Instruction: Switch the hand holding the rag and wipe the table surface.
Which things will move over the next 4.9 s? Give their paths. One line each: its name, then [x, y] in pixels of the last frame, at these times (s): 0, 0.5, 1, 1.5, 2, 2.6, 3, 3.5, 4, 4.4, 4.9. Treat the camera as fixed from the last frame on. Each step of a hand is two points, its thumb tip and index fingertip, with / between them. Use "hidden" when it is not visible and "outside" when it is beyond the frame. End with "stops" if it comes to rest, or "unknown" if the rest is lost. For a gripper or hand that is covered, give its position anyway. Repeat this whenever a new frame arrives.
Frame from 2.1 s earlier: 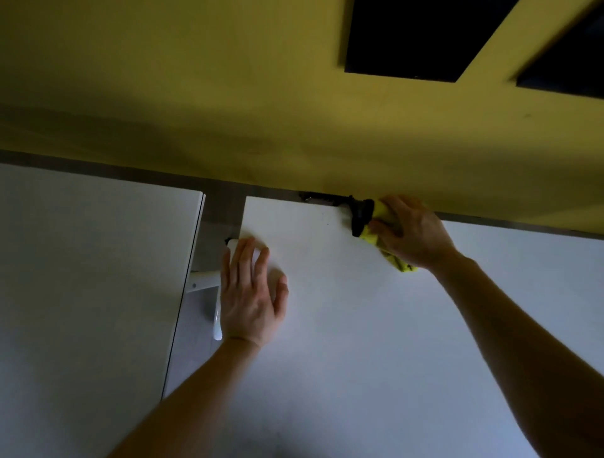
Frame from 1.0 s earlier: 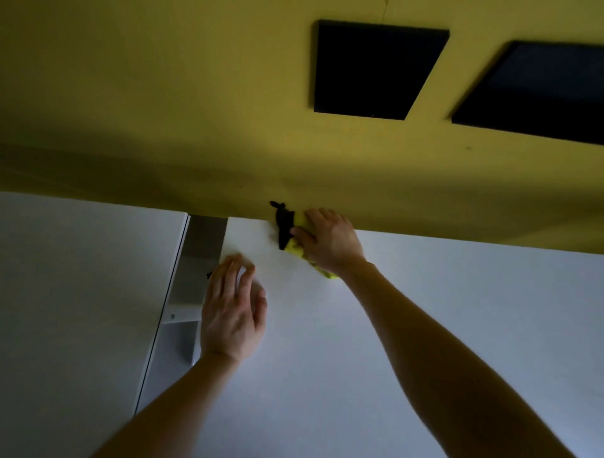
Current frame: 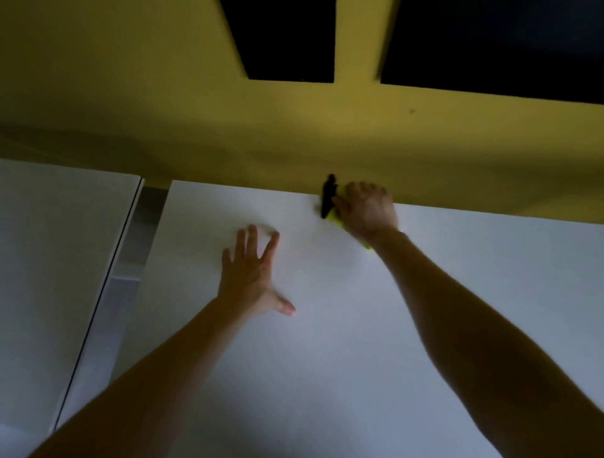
yellow rag with black trim: [342, 208] [433, 217] [351, 209] [309, 204] [478, 223] [567, 234] [467, 224] [484, 224] [600, 231] [497, 224] [469, 221]
left hand: [301, 308]/[276, 226] [301, 308]/[272, 224] [299, 309]/[271, 226] [298, 309]/[272, 225] [396, 295]/[384, 216] [452, 300]/[429, 220] [477, 308]/[451, 225] [471, 306]/[451, 225] [472, 304]/[453, 226] [473, 305]/[453, 226] [468, 306]/[449, 226]
right hand: [336, 198]/[352, 203] [434, 204]/[447, 213] [347, 201]/[360, 201] [305, 198]/[319, 198] [478, 208]/[489, 219] [570, 223]/[583, 229] [469, 217]/[474, 216] [490, 215]/[495, 220] [597, 223]/outside [498, 214]/[505, 217] [471, 212]/[475, 215]

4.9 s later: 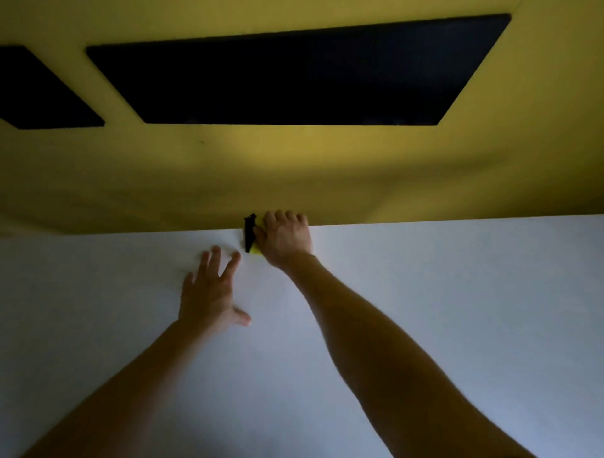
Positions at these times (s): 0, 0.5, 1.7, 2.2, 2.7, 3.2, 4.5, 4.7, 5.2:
yellow rag with black trim: [261, 235] [429, 221] [501, 231] [420, 231] [370, 230] [500, 222] [595, 249] outside [501, 220]
left hand: [256, 317]/[234, 245] [355, 314]/[339, 242] [377, 324]/[350, 251] [376, 326]/[350, 252] [374, 326]/[349, 253] [485, 319]/[468, 237] [501, 318]/[469, 236] [498, 319]/[465, 237] [499, 316]/[461, 241]
right hand: [257, 228]/[271, 229] [428, 219]/[437, 229] [505, 217]/[511, 221] [420, 222]/[426, 224] [370, 224]/[377, 223] [508, 212]/[504, 221] [603, 240]/outside outside [485, 231]/[479, 223]

